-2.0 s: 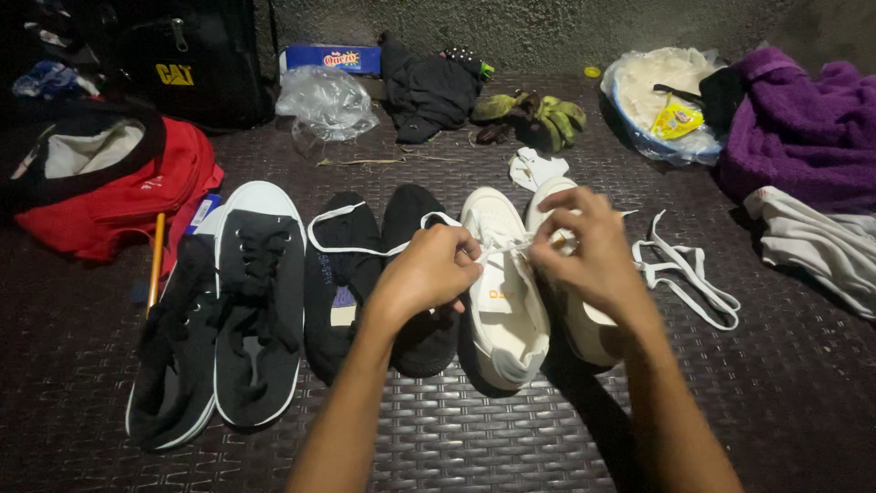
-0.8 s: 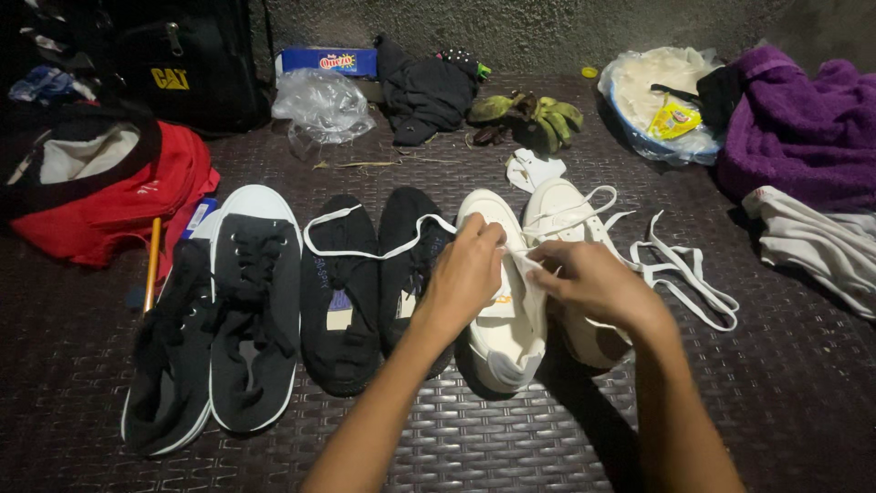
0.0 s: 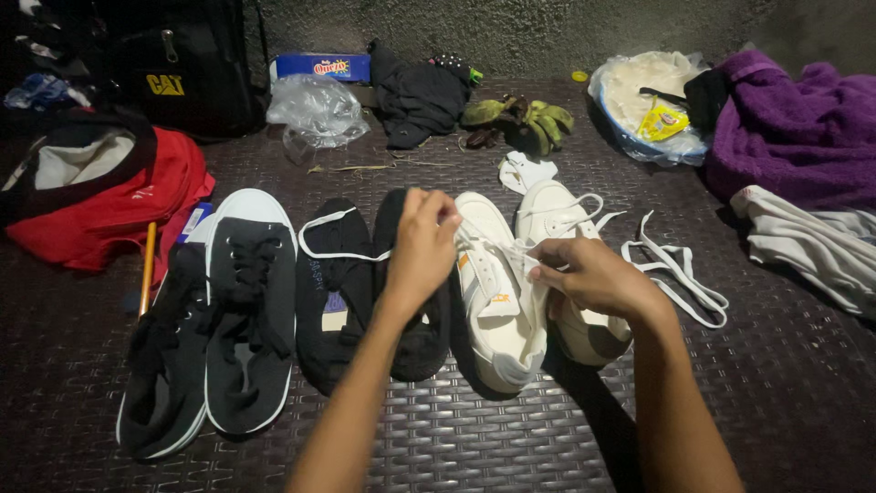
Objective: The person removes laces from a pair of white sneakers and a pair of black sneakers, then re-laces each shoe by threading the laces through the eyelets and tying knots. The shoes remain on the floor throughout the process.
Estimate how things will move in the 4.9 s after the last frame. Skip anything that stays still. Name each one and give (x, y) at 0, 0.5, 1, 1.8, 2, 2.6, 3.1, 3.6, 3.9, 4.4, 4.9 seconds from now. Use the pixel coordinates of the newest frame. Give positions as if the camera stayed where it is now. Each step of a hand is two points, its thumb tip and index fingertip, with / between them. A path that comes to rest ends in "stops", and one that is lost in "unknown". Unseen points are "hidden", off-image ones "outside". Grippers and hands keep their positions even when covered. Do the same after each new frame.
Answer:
white shoelace: (476, 238) (504, 242) (509, 252) (493, 240) (461, 232) (492, 246) (462, 233) (435, 230) (422, 229) (435, 224) (412, 231)
left hand: (457, 217)/(452, 213) (511, 245)/(507, 230) (504, 259)/(501, 254) (508, 238)/(502, 226) (497, 260)/(494, 251) (477, 245)/(482, 240) (436, 215)/(432, 210) (495, 267)/(493, 249) (489, 252)/(493, 247) (411, 211)/(411, 209) (506, 249)/(501, 236)
right hand: (527, 272)/(532, 275) (524, 272)/(529, 267) (530, 277)/(532, 256) (526, 272)/(531, 271) (525, 275)/(531, 267) (530, 275)/(528, 270) (528, 273)/(526, 261) stops

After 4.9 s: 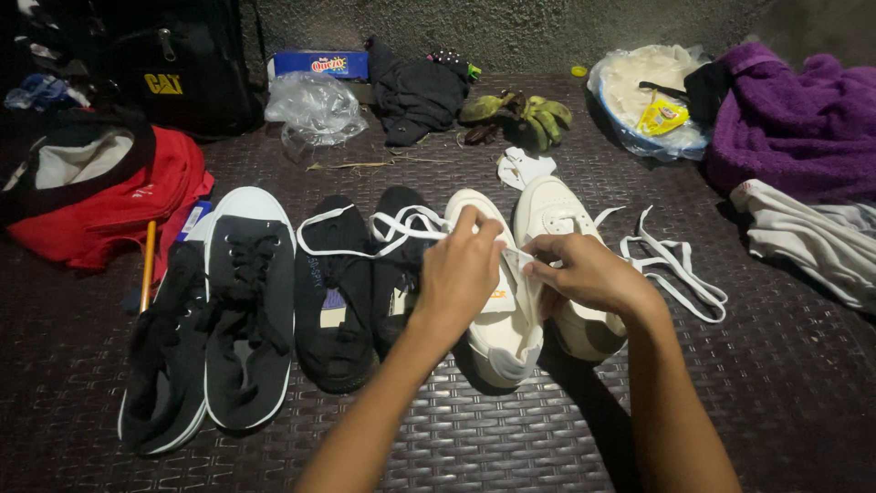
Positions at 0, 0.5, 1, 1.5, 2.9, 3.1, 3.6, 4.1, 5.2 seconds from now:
white shoelace: (408, 227) (404, 233) (427, 221) (400, 233) (424, 223) (468, 239) (459, 236) (482, 242) (475, 241)
left hand: (502, 244)/(496, 231) (486, 242)/(483, 241) (409, 210)/(374, 177) (493, 281)/(462, 244) (464, 271)/(452, 277) stops
right hand: (526, 270)/(524, 256) (526, 269)/(523, 255) (527, 218)/(527, 210) (486, 252)/(480, 240) (502, 252)/(504, 239) (541, 227)/(545, 223) (480, 264)/(484, 245) (529, 236)/(539, 233) (501, 250)/(506, 239)

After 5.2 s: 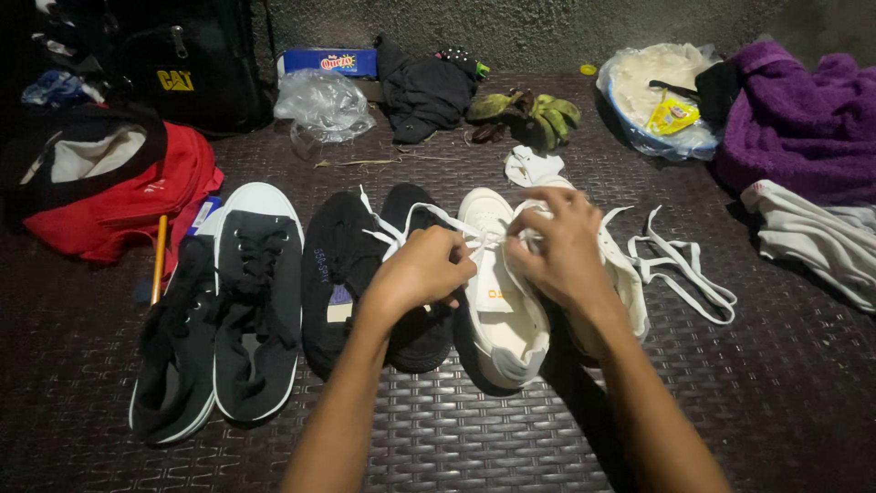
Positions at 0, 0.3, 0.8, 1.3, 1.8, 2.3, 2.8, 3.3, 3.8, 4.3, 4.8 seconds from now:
white shoelace: (485, 238) (493, 238) (490, 242) (478, 240) (513, 239) (495, 239) (494, 236) (489, 234) (448, 217) (472, 235) (472, 239)
left hand: (472, 267)/(461, 274) (472, 267)/(460, 274) (472, 269)/(461, 277) (471, 267)/(461, 274) (471, 267)/(461, 276) (480, 259)/(468, 262) (473, 224)/(473, 213) (463, 217)/(460, 214) (355, 171)/(351, 170) (451, 204)/(447, 181) (468, 225)/(459, 227)
right hand: (510, 247)/(515, 236) (560, 220)/(567, 214) (534, 224)/(551, 192) (496, 254)/(502, 242) (600, 202)/(609, 195) (551, 228)/(558, 221) (535, 256)/(531, 247) (542, 259)/(539, 250) (543, 260)/(540, 254) (513, 250)/(517, 243) (513, 261)/(487, 235)

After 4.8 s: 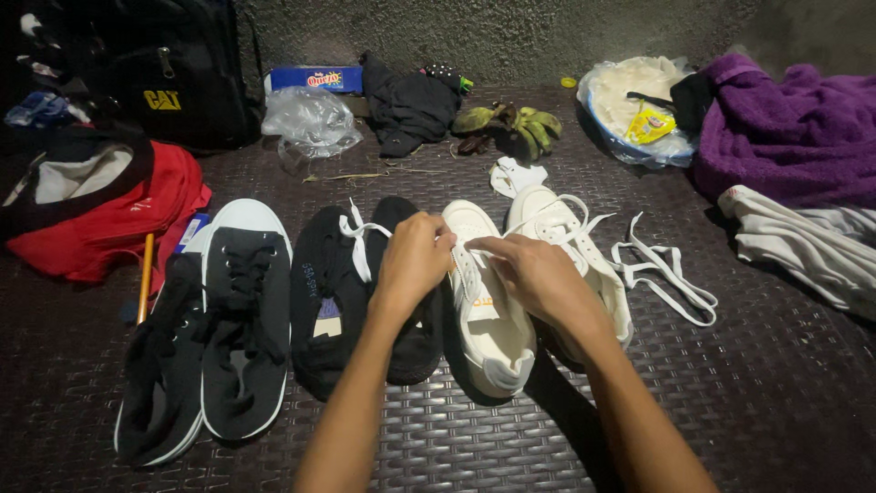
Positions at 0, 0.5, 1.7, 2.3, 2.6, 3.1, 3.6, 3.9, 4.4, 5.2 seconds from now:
white shoelace: (458, 249) (370, 212) (421, 217) (387, 212) (343, 248) (348, 248) (346, 251) (385, 222) (391, 219) (513, 209)
left hand: (453, 235)/(445, 238) (295, 182)/(289, 183) (408, 207)/(406, 207) (368, 201)/(363, 187) (441, 226)/(432, 205) (457, 243)/(443, 240) (443, 233)/(433, 236) (389, 213)/(386, 214) (387, 210)/(383, 205) (355, 264)/(342, 241)
right hand: (498, 269)/(471, 245) (506, 276)/(472, 246) (505, 275)/(467, 245) (501, 273)/(466, 244) (502, 272)/(467, 244) (502, 273)/(470, 246) (502, 275)/(466, 247) (506, 279)/(465, 246) (465, 265)/(466, 229) (630, 173)/(624, 169)

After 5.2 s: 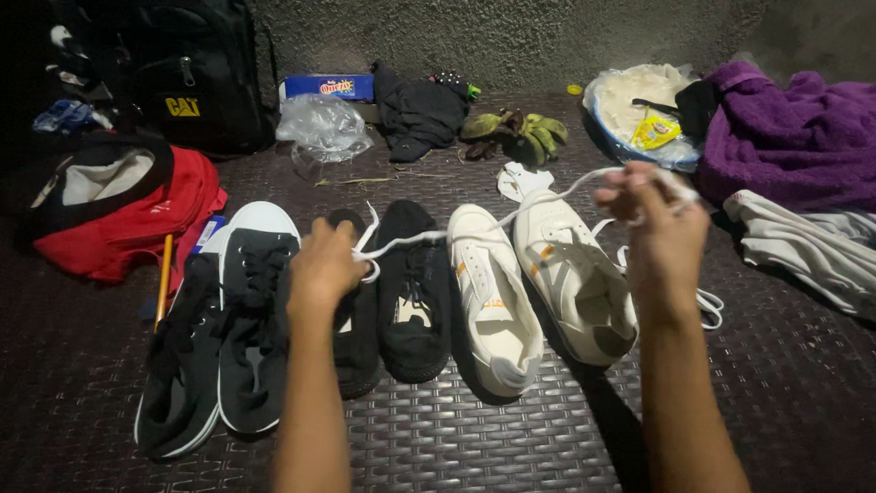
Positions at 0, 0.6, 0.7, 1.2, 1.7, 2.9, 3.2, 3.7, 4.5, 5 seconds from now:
white shoelace: (520, 210) (512, 237) (548, 218) (673, 240) (652, 262) stops
black shoelace: (413, 275) (413, 275) (413, 275) (413, 275) (413, 275) (411, 262) (411, 252) (413, 250) (344, 204) (419, 246)
left hand: (365, 264)/(352, 241) (495, 245)/(501, 212) (497, 241)/(497, 190) (397, 236)/(388, 209) (400, 256)/(396, 242) (408, 253)/(405, 243) (410, 248)/(409, 243) (403, 242)/(405, 242) (245, 179)/(254, 182) (414, 253)/(403, 240)
right hand: (636, 175)/(629, 171) (492, 249)/(493, 224) (536, 222)/(533, 208) (681, 242)/(683, 232) (485, 247)/(480, 215) (427, 262)/(429, 250) (429, 250)/(425, 238) (433, 249)/(438, 244) (432, 244)/(436, 245) (443, 235)/(440, 238)

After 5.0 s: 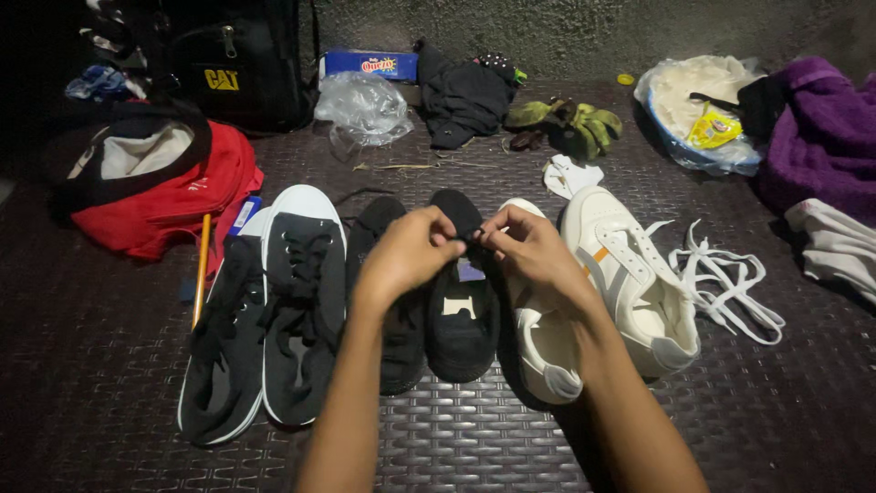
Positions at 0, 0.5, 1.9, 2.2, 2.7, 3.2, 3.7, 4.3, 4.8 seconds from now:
black shoelace: (467, 242) (466, 231) (453, 258) (458, 251) (457, 248) (469, 246) (457, 249) (453, 247) (473, 237)
left hand: (460, 249)/(448, 235) (465, 213)/(458, 210) (436, 255)/(437, 254) (439, 245)/(442, 241) (448, 246)/(452, 239) (460, 250)/(456, 238) (452, 243)/(449, 237) stops
right hand: (489, 232)/(485, 234) (484, 245)/(480, 226) (468, 264)/(468, 248) (476, 262)/(480, 251) (460, 258)/(467, 239) (479, 234)/(483, 230) (465, 245)/(472, 236) (463, 242)/(462, 225) (499, 207)/(498, 200)

